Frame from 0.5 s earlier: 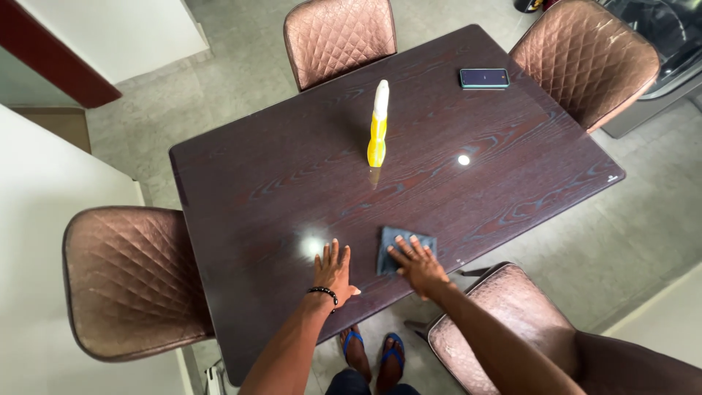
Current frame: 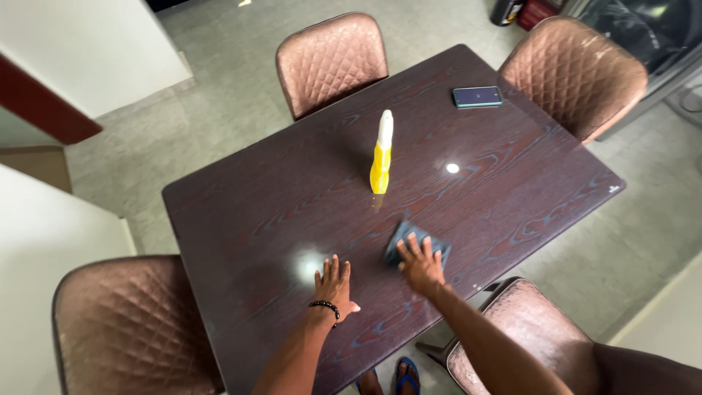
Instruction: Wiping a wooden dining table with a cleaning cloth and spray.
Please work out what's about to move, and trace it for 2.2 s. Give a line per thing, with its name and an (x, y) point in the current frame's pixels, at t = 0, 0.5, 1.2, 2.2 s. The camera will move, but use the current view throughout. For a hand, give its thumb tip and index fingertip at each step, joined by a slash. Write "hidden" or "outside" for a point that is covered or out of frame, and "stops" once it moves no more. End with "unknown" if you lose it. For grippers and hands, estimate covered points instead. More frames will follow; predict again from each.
dark grey cleaning cloth: (416, 248) (391, 281) (397, 261) (398, 244)
left hand: (358, 307)/(345, 260) (359, 297)/(353, 250) (359, 297)/(346, 252) (382, 300)/(357, 259)
right hand: (401, 268)/(399, 243) (390, 304)/(373, 282) (398, 282)/(381, 260) (406, 270)/(384, 247)

